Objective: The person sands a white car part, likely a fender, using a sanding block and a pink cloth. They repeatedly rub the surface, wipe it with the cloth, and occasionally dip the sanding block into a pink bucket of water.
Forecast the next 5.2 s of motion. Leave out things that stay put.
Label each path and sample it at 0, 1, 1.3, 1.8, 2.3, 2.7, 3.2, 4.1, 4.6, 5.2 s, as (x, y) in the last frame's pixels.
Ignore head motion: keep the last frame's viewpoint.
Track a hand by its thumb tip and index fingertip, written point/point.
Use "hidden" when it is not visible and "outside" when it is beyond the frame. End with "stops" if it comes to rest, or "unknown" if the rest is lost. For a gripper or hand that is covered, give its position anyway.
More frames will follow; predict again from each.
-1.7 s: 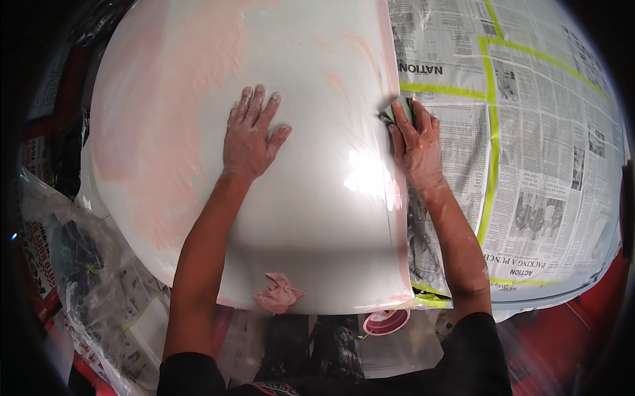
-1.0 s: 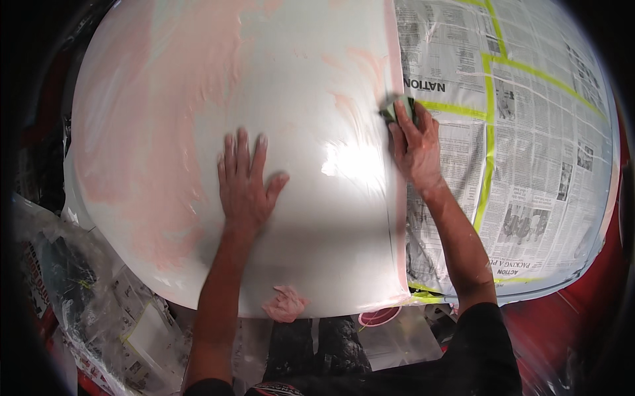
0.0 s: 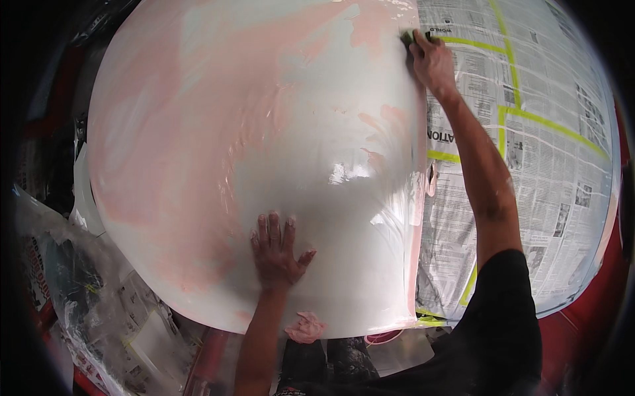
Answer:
green sanding block with sandpaper: (414, 40) (415, 86) (427, 52) (425, 88) (421, 130) (410, 250) (419, 191) (415, 159) (411, 229) (401, 291)
right hand: (412, 46)/(413, 33) (412, 100)/(415, 78) (426, 65)/(426, 51) (428, 59)/(430, 54) (415, 145)/(418, 123) (407, 264)/(410, 249) (418, 207)/(420, 187) (406, 175)/(413, 154) (413, 198)/(417, 178) (399, 300)/(400, 291)

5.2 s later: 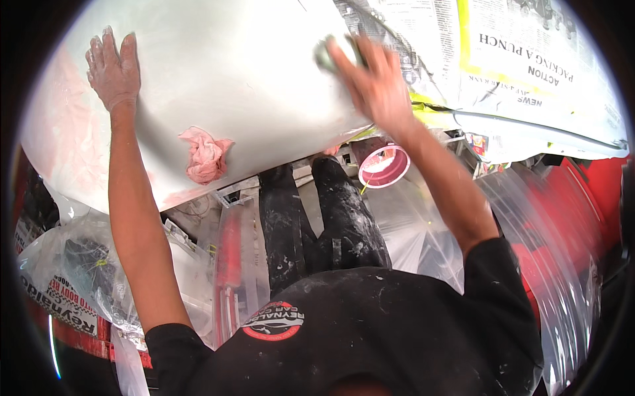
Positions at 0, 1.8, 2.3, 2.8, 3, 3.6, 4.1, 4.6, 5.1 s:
green sanding block with sandpaper: (337, 54) (366, 127) (374, 123) (343, 66) (363, 84) (339, 5) outside hidden hidden
right hand: (345, 76)/(330, 51) (357, 141)/(365, 121) (360, 137)/(374, 117) (335, 93)/(347, 65) (349, 104)/(365, 77) (341, 30)/(330, 0) outside unknown

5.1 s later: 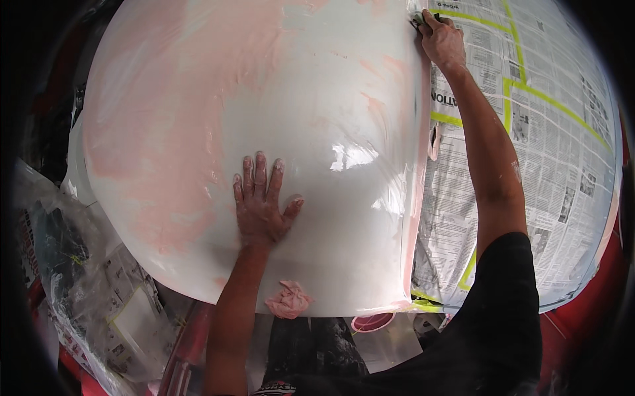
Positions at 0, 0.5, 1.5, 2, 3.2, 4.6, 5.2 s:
green sanding block with sandpaper: (424, 19) (422, 6) (420, 3) (424, 14) (410, 96) (400, 275) (419, 312)
left hand: (300, 198)/(279, 162) (301, 203)/(279, 168) (300, 208)/(280, 172) (304, 201)/(284, 167) (291, 206)/(270, 173) (302, 185)/(290, 158) (395, 294)/(400, 274)
right hand: (422, 25)/(424, 12) (420, 11)/(421, 0) (419, 9)/outside (422, 18)/(422, 7) (409, 107)/(409, 84) (397, 286)/(399, 275) (412, 321)/(423, 310)

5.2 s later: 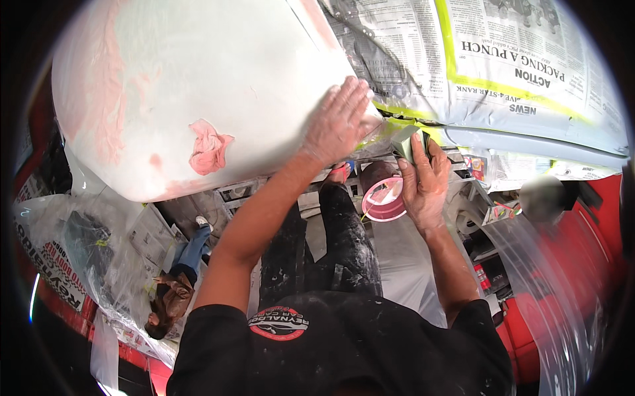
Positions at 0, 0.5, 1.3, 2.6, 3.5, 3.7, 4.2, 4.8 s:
green sanding block with sandpaper: (410, 143) (384, 142) (334, 141) (319, 153) (332, 144) (341, 137) (372, 108) (370, 117)
left hand: (369, 123)/(365, 91) (347, 164)/(345, 131) (290, 163)/(272, 136) (220, 136)/(200, 128) (223, 135)/(205, 127) stops
right hand: (403, 162)/(413, 137) (380, 163)/(382, 138) (345, 151)/(327, 133) (322, 160)/(314, 141) (324, 152)/(335, 134) (334, 140)/(350, 123) (347, 124)/(366, 107) (349, 126)/(367, 110)

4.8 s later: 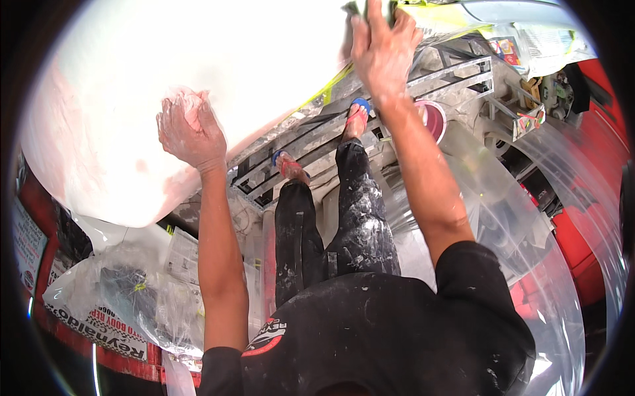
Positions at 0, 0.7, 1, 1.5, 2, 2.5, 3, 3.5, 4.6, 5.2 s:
green sanding block with sandpaper: (370, 10) (313, 91) (334, 72) (338, 55) (346, 42) (355, 10) (345, 44) (311, 87) (354, 17) (241, 96)
right hand: (349, 29)/(363, 3) (312, 91)/(331, 69) (320, 77)/(347, 56) (322, 75)/(338, 52) (336, 46)/(349, 22) (337, 35)/(347, 9) (336, 47)/(348, 22) (303, 99)/(320, 74) (338, 40)/(349, 14) (278, 95)/(237, 102)

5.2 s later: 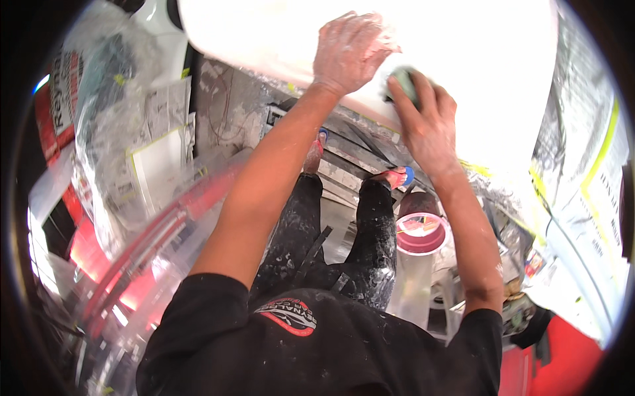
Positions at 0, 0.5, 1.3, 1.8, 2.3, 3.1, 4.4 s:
green sanding block with sandpaper: (402, 84) (413, 82) (305, 19) outside outside (253, 22) (268, 47)
crumpled pink cloth: (377, 38) (385, 28) (220, 23) (221, 21) (225, 23) hidden hidden
left hand: (392, 51)/(380, 25) (379, 43)/(379, 25) (222, 20)/(219, 15) (224, 15)/(223, 10) (228, 17)/(222, 11) stops
right hand: (415, 116)/(397, 83) (422, 109)/(403, 79) (314, 35)/(287, 20) (301, 9)/outside (291, 13)/(266, 2) (264, 37)/(245, 28) (280, 54)/(256, 47)

